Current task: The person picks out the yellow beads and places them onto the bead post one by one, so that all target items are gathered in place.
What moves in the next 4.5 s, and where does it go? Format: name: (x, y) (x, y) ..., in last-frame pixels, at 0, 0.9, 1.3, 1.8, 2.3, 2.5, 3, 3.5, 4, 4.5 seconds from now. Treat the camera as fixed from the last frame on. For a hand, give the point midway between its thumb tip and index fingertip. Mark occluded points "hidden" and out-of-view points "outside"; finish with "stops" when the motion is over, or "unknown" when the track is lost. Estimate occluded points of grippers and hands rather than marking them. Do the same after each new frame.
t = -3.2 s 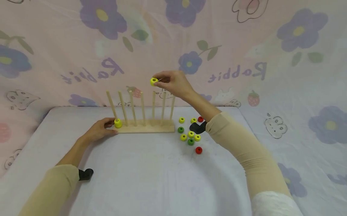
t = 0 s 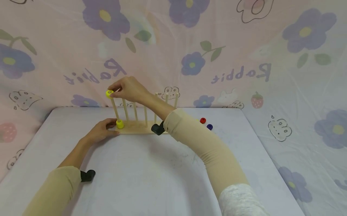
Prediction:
yellow bead: (110, 94) (118, 120) stops
right hand: (109, 92) (115, 81) (133, 79) (151, 81) (167, 85) (172, 86) (186, 97) (194, 106) (198, 115) (198, 119)

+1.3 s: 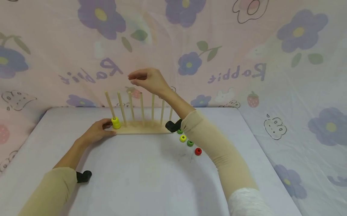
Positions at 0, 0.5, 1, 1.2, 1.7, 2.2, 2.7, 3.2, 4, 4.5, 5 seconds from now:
right hand: (130, 78) (148, 81) (163, 84) (169, 86) (183, 96) (191, 106) (195, 114) (195, 118) (194, 122) stops

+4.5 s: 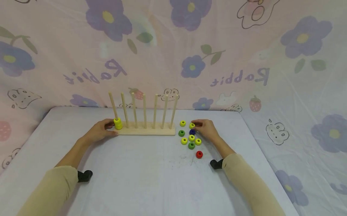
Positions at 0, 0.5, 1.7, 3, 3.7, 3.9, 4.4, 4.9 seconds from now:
yellow bead: (192, 125) (191, 124) (193, 111) (188, 93) (177, 88) (172, 87) (162, 88) (148, 88)
right hand: (194, 126) (193, 124) (194, 110) (189, 92) (177, 87) (172, 86) (162, 87) (145, 86)

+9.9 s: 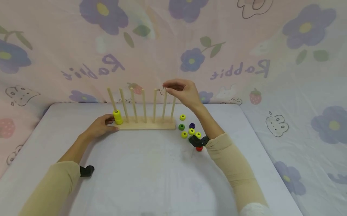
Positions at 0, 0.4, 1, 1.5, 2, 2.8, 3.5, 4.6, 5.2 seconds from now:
yellow bead: (198, 135) (198, 135) (198, 135) (198, 135) (198, 135) (197, 136) (200, 128) (192, 106) (185, 95)
right hand: (166, 87) (179, 95) (192, 110) (200, 123) (201, 132) (198, 136) (201, 129) (193, 105) (187, 95)

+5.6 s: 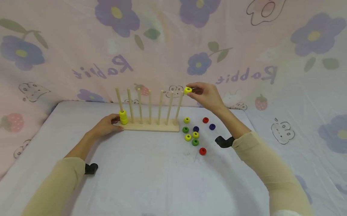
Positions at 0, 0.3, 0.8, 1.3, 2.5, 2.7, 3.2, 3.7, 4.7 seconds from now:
yellow bead: (188, 90) (186, 88) (173, 83) (158, 80) (125, 81) (121, 84) (115, 86) (116, 88) (122, 110)
right hand: (190, 90) (187, 88) (174, 83) (158, 80) (125, 81) (121, 84) (115, 86) (116, 88) (120, 82)

